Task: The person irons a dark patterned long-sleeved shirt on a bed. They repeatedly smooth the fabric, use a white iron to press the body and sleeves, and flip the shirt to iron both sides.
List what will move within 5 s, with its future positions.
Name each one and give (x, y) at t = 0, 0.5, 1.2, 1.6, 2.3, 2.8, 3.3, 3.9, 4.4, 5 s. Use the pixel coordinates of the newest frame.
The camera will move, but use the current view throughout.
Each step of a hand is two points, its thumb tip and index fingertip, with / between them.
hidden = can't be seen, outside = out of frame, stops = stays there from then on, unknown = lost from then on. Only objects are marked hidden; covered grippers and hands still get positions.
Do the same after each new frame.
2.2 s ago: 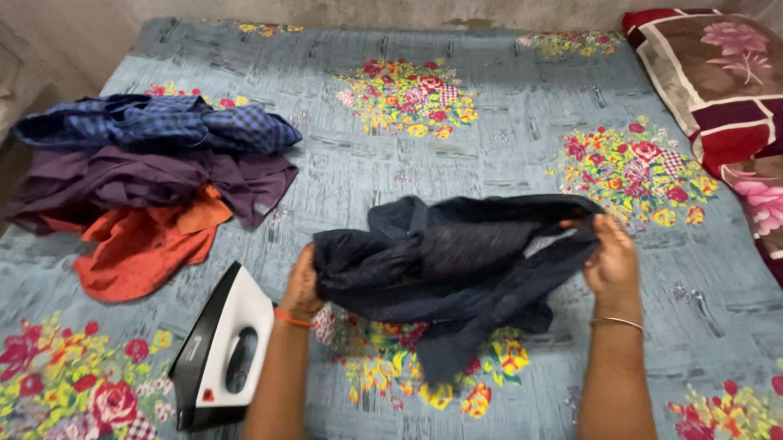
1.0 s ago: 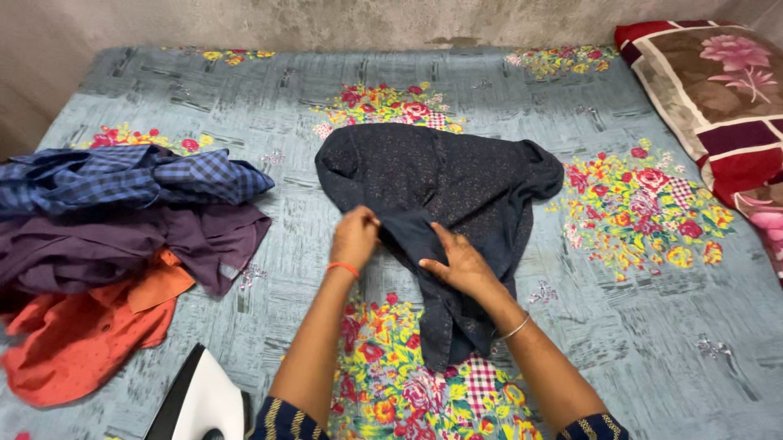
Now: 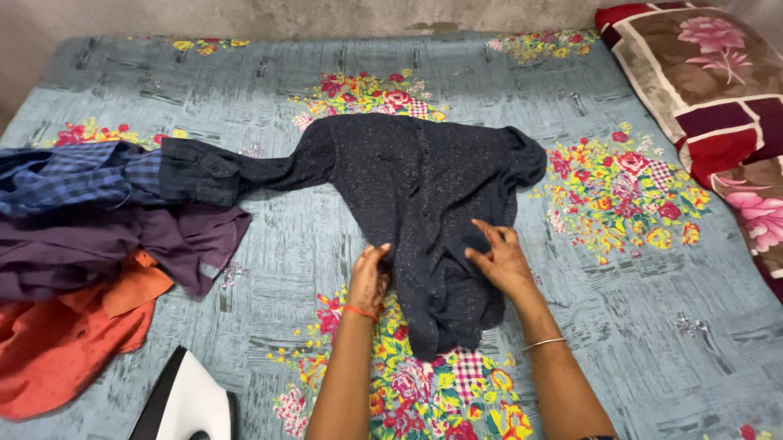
dark patterned long-sleeved shirt: (426, 214) (425, 222) (428, 234) (428, 267) (427, 283) stops
left hand: (386, 246)/(377, 255) (350, 291)/(348, 284) (337, 350)/(339, 329) (299, 395)/(290, 391) (299, 419)/(277, 407) outside outside outside outside/(413, 394) (437, 342)/(424, 288)
right hand: (468, 253)/(473, 228) (543, 246)/(557, 238) (530, 330)/(521, 297) (531, 408)/(551, 348) outside/(579, 400) outside/(478, 399) outside/(450, 439) outside outside/(453, 407) (432, 399)/(438, 341)

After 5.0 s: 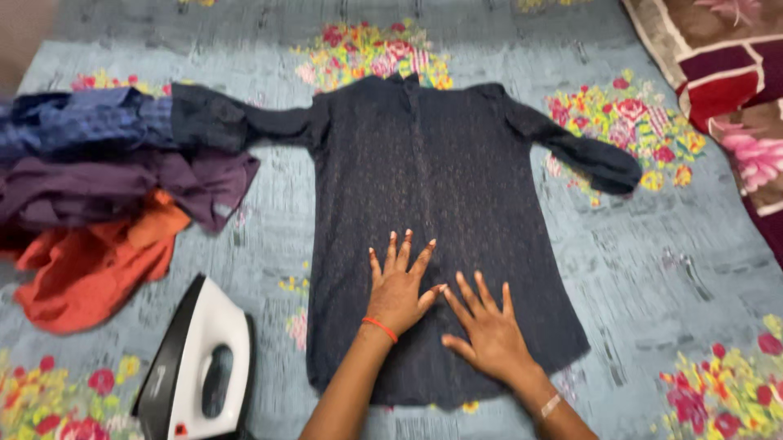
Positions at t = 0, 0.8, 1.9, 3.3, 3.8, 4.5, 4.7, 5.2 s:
dark patterned long-sleeved shirt: (431, 235) (418, 201) (415, 191) (423, 183) (428, 193) (433, 227) stops
left hand: (444, 287)/(431, 238) (325, 117)/(307, 110) (318, 99)/(305, 101) (421, 121)/(409, 114) (419, 125)/(413, 105) (455, 327)/(455, 282) (458, 357)/(461, 311) (407, 343)/(391, 305)
right hand: (440, 339)/(445, 287) (479, 107)/(482, 100) (460, 88)/(471, 80) (450, 119)/(454, 99) (502, 116)/(514, 95) (511, 301)/(533, 261) (479, 310)/(505, 262) (449, 358)/(468, 303)

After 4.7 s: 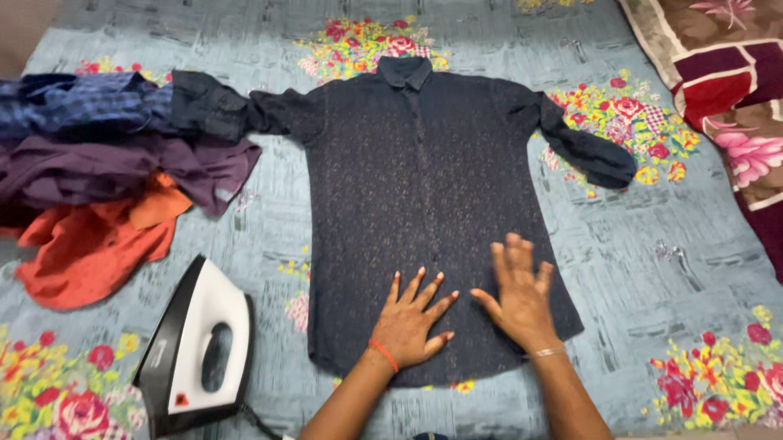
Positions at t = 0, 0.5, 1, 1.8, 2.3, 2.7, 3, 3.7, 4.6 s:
white and black iron: (198, 348) (198, 348) (198, 348) (182, 357) (364, 285) (395, 225) (396, 162) (388, 125) (379, 179)
left hand: (452, 336)/(456, 292) (401, 323)/(386, 285) (309, 331)/(278, 310) (263, 361)/(198, 348) (355, 324)/(329, 293) (378, 265)/(358, 233) (389, 268)/(365, 231) (395, 269)/(367, 230) (383, 262)/(346, 223)
right hand: (474, 292)/(500, 245) (443, 339)/(463, 285) (323, 356)/(315, 329) (222, 352)/(229, 350) (362, 286)/(370, 273) (393, 208)/(413, 200) (393, 138)/(412, 130) (384, 102)/(401, 88) (367, 154)/(386, 145)

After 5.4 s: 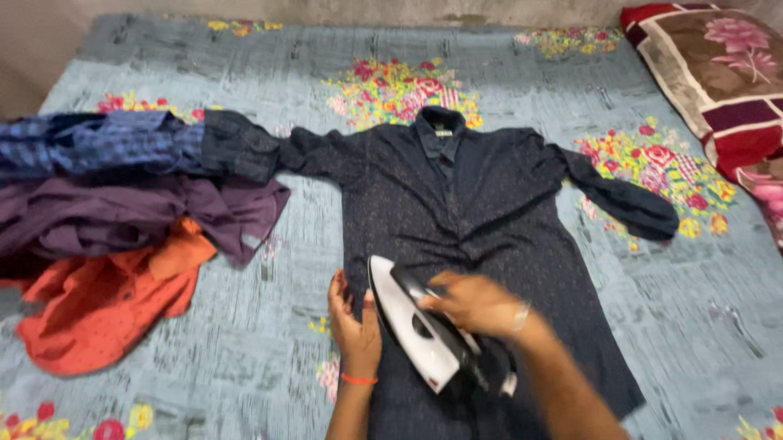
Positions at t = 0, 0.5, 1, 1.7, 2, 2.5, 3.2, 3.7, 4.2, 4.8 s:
dark patterned long-sleeved shirt: (462, 263) (450, 236) (445, 225) (454, 233) (459, 259) (461, 260) (456, 255) stops
white and black iron: (422, 328) (407, 318) (407, 318) (407, 318) (407, 318) (407, 318) (406, 264) (414, 161) (416, 217) (396, 249)
left hand: (368, 290)/(338, 270) (367, 130)/(352, 93) (347, 135)/(327, 125) (361, 273)/(334, 239) (348, 342)/(334, 320) (342, 381)/(322, 370) (425, 335)/(384, 303) (446, 348)/(405, 303) (437, 340)/(390, 297) (420, 328)/(365, 304)
right hand: (425, 303)/(438, 288) (488, 143)/(495, 127) (509, 111)/(515, 98) (558, 277)/(566, 249) (592, 329)/(604, 314) (612, 346)/(636, 342) (428, 259)/(436, 248) (412, 155)/(429, 133) (414, 217)/(427, 188) (399, 250)/(412, 227)

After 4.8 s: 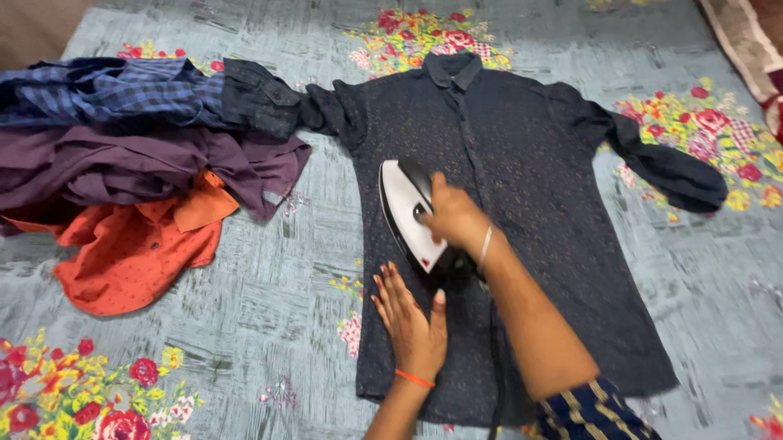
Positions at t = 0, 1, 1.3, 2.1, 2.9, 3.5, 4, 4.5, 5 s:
white and black iron: (418, 218) (427, 368) (516, 381) (525, 148) (573, 210) (566, 147) (567, 168) (628, 353) (573, 284)
left hand: (443, 293)/(388, 268) (343, 292)/(350, 260) (409, 286)/(381, 258) (519, 290)/(503, 245) (524, 295)/(508, 249) (514, 286)/(507, 264) (508, 283)/(504, 262) (542, 410)/(524, 306) (545, 417)/(519, 310)
right hand: (424, 217)/(437, 194) (437, 390)/(443, 355) (534, 413)/(533, 345) (532, 143)/(550, 121) (582, 206)/(593, 183) (576, 144)/(595, 124) (574, 167)/(591, 147) (663, 369)/(628, 321) (588, 283)/(607, 254)

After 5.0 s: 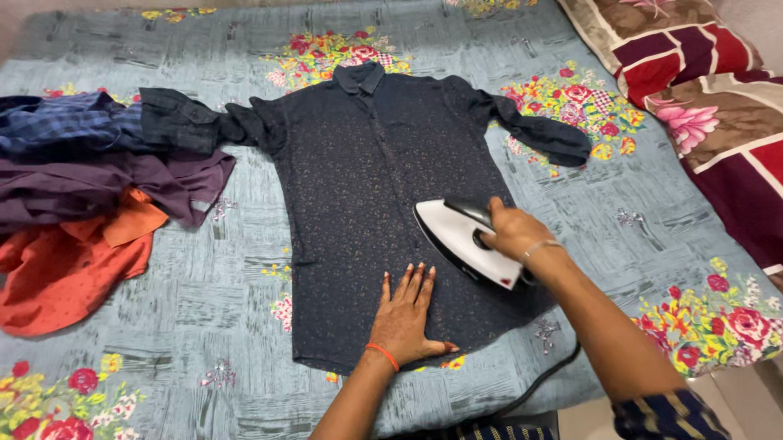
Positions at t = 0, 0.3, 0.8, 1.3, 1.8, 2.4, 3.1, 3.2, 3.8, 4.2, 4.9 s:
dark patterned long-sleeved shirt: (398, 208) (398, 208) (398, 208) (390, 197) (387, 189) (395, 203) stops
white and black iron: (472, 242) (453, 216) (437, 174) (439, 169) (439, 169) (427, 157) (415, 98) (428, 108) (499, 247) (479, 241) (412, 130)
left hand: (456, 354)/(427, 269) (452, 341)/(435, 280) (443, 256)/(422, 221) (443, 260)/(422, 227) (443, 260)/(419, 236) (442, 256)/(418, 220) (445, 263)/(421, 226) (441, 263)/(419, 224) (447, 268)/(414, 218) (450, 273)/(417, 221) (417, 239)/(386, 204)
right hand: (482, 238)/(495, 212) (461, 207)/(471, 185) (444, 165)/(457, 150) (448, 90)/(454, 69) (445, 77)/(451, 60) (432, 150)/(440, 131) (419, 82)/(428, 62) (434, 98)/(443, 79) (517, 246)/(512, 216) (483, 235)/(499, 212) (416, 113)/(426, 102)

